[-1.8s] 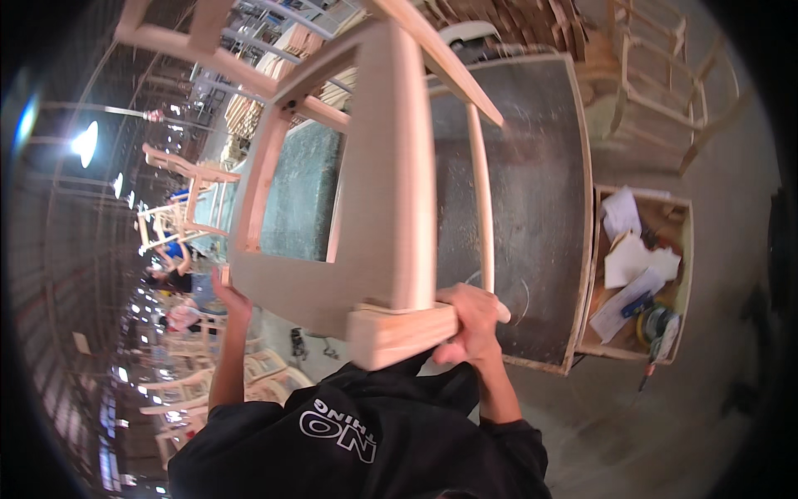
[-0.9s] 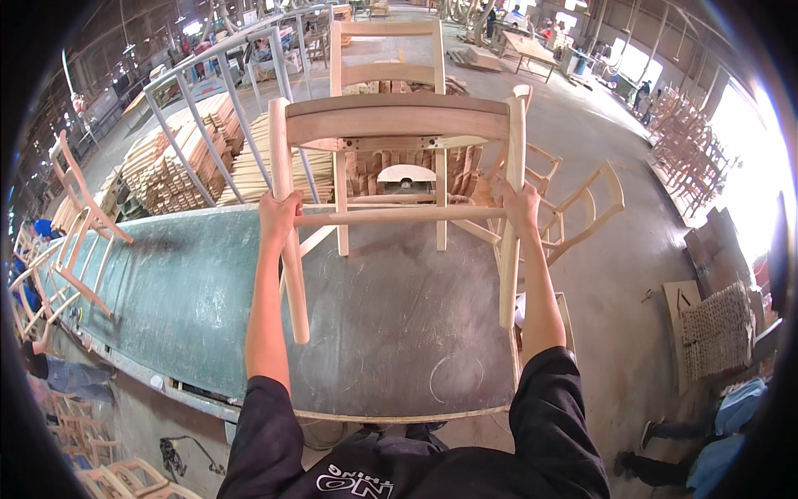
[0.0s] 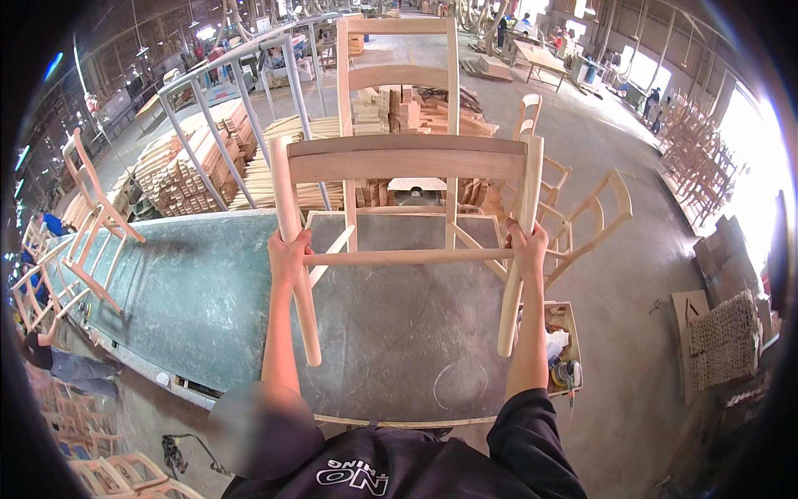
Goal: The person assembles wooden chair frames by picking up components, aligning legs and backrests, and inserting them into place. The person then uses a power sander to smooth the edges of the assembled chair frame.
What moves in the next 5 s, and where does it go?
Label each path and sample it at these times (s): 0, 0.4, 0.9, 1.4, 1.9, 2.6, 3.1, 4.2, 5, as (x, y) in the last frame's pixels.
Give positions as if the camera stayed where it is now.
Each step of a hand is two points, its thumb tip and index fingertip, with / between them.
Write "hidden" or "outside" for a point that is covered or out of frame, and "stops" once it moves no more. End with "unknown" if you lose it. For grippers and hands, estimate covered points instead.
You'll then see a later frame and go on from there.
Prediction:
wooden chair frame: (404, 181) (404, 185) (404, 188) (406, 196) (406, 181) (401, 175) (403, 186) (399, 205) (404, 200)
brown seat board with square cutout: (407, 145) (406, 151) (406, 153) (408, 158) (407, 130) (405, 113) (410, 125) (376, 125) (387, 155)
left hand: (308, 230)/(304, 234) (308, 237)/(303, 240) (309, 245)/(303, 249) (309, 250)/(304, 254) (308, 224)/(303, 225) (319, 241)/(307, 242) (317, 267)/(310, 259) (294, 283)/(289, 277) (299, 299)/(297, 292)
right hand: (512, 221)/(514, 228) (513, 228)/(513, 234) (513, 234)/(514, 242) (513, 240)/(515, 249) (512, 214)/(513, 219) (510, 230)/(514, 233) (515, 256)/(517, 252) (497, 267)/(502, 258) (503, 287)/(507, 275)

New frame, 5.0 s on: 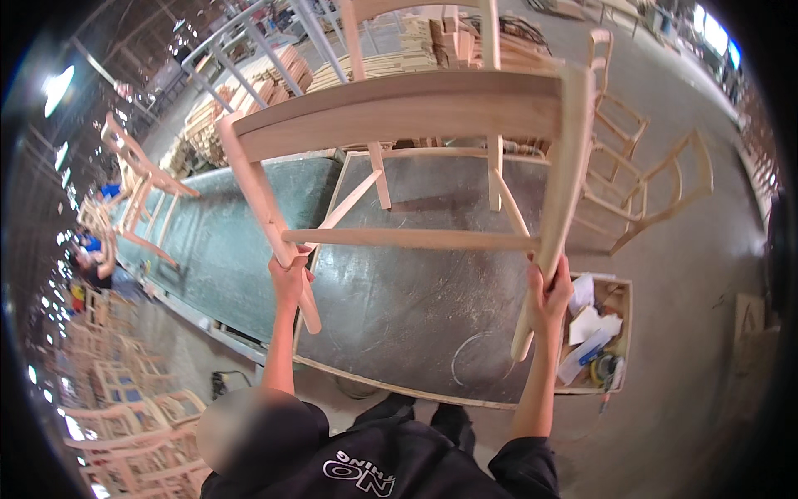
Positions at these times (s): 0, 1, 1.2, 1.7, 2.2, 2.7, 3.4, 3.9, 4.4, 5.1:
wooden chair frame: (418, 143) (435, 195) (424, 197) (326, 220) (372, 218) (368, 212) (356, 211) (315, 246) (422, 225) (432, 229)
brown seat board with square cutout: (393, 91) (432, 237) (426, 234) (327, 256) (369, 252) (358, 256) (344, 100) hidden (692, 307) (623, 292)
left hand: (303, 257)/(303, 249) (321, 358)/(315, 345) (324, 360)/(308, 336) (224, 377)/(183, 291) (280, 371)/(276, 284) (320, 343)/(293, 307) (316, 329)/(290, 303) (346, 335)/(324, 269) (374, 361)/(371, 320) (363, 350)/(357, 324)
right hand: (535, 267)/(544, 252) (563, 377)/(546, 357) (562, 383)/(545, 361) (524, 399)/(579, 273) (469, 389)/(510, 308) (334, 326)/(380, 325) (307, 81)/(367, 141) (699, 322)/(678, 325) (657, 307)/(661, 310) (618, 291)/(620, 296)

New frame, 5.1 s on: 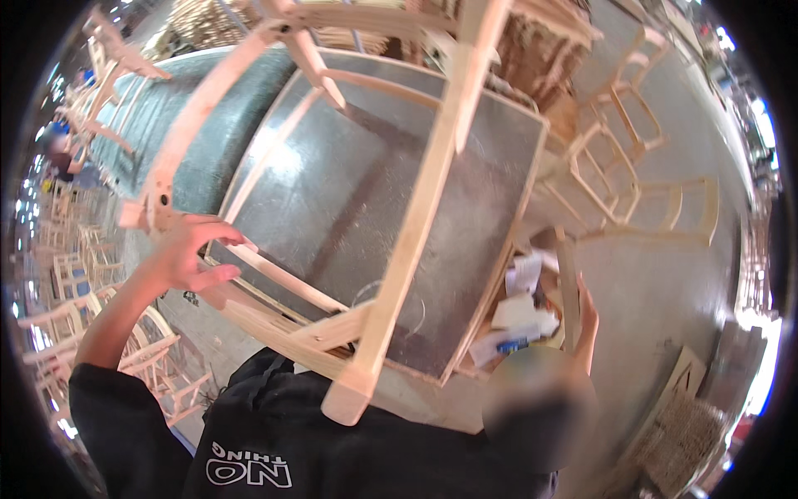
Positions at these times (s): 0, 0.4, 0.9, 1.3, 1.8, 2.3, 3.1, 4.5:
wooden chair frame: (330, 150) (329, 144) (224, 139) (128, 174) (165, 154) (212, 158) (164, 181) (208, 182)
brown seat board with square cutout: (567, 284) (564, 290) (566, 316) stops
left hand: (231, 275)/(234, 245) (234, 282)/(236, 247) (211, 351)/(255, 285) (88, 267)/(86, 160) (129, 238)/(144, 153) (132, 218)/(143, 137) (130, 238)/(129, 178) (162, 268)/(171, 229)
right hand: (562, 282)/(563, 287) (558, 278)/(578, 272) (347, 384)/(412, 273) (291, 369)/(359, 279) (312, 336)/(335, 237) (298, 344)/(334, 260) (327, 331)/(402, 262) (369, 352)/(399, 311)

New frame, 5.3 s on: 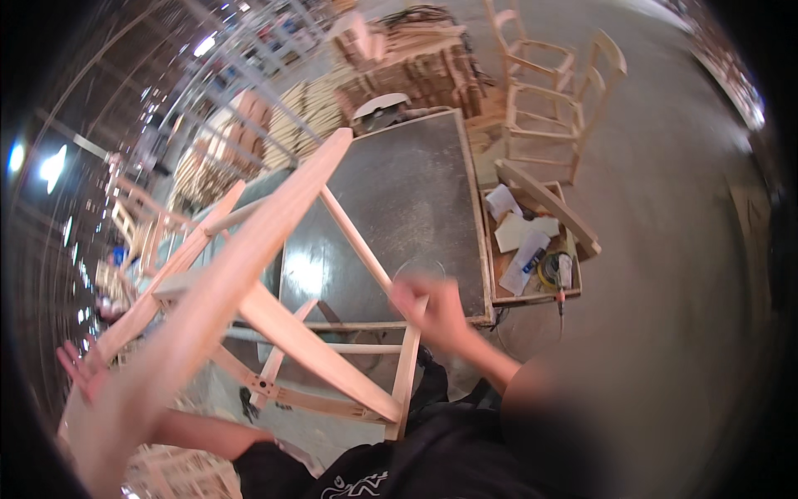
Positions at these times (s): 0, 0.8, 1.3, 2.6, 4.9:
wooden chair frame: (256, 312) (221, 465) (273, 457) outside hidden
left hand: (85, 432)/(67, 375) outside outside unknown
right hand: (389, 300)/(390, 290) (251, 226)/(246, 264) (353, 372)/(357, 355) (634, 385)/(634, 393) unknown

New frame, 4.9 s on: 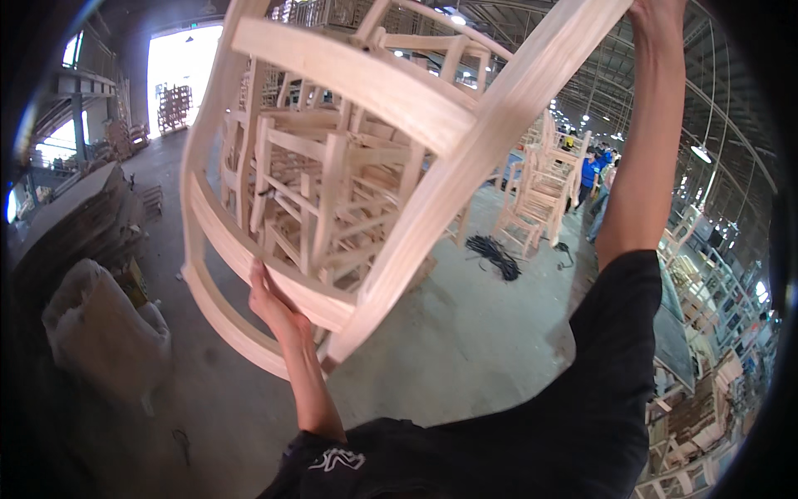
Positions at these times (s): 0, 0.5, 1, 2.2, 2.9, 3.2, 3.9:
wooden chair frame: (362, 137) (305, 148) (290, 133) (292, 148) (314, 136) (368, 137) hidden
left hand: (258, 261)/(269, 250) (246, 221)/(259, 223) (244, 214)/(260, 215) (244, 224)/(257, 224) (309, 201)/(285, 185) (410, 224)/(403, 213) (582, 273)/(582, 274)

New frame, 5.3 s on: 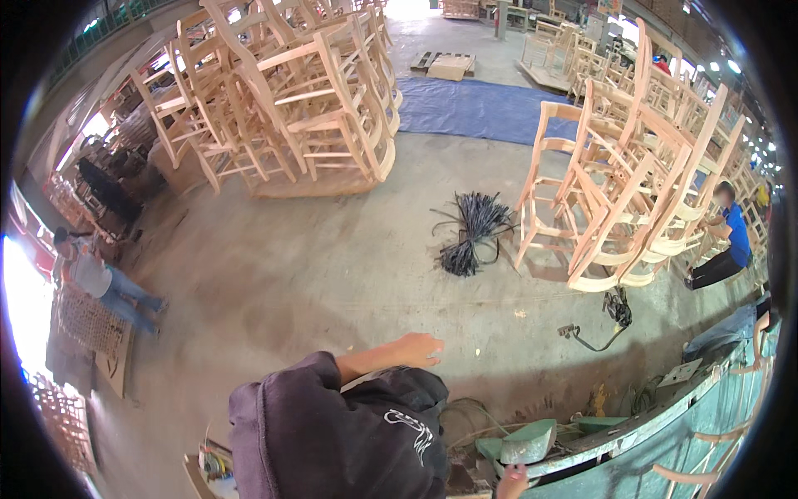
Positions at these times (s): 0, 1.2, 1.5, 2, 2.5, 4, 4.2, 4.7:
left hand: (442, 362)/(442, 351) (608, 464)/(622, 435) (611, 463)/(624, 434) (634, 447)/(650, 418) (608, 461)/(608, 461) outside stops

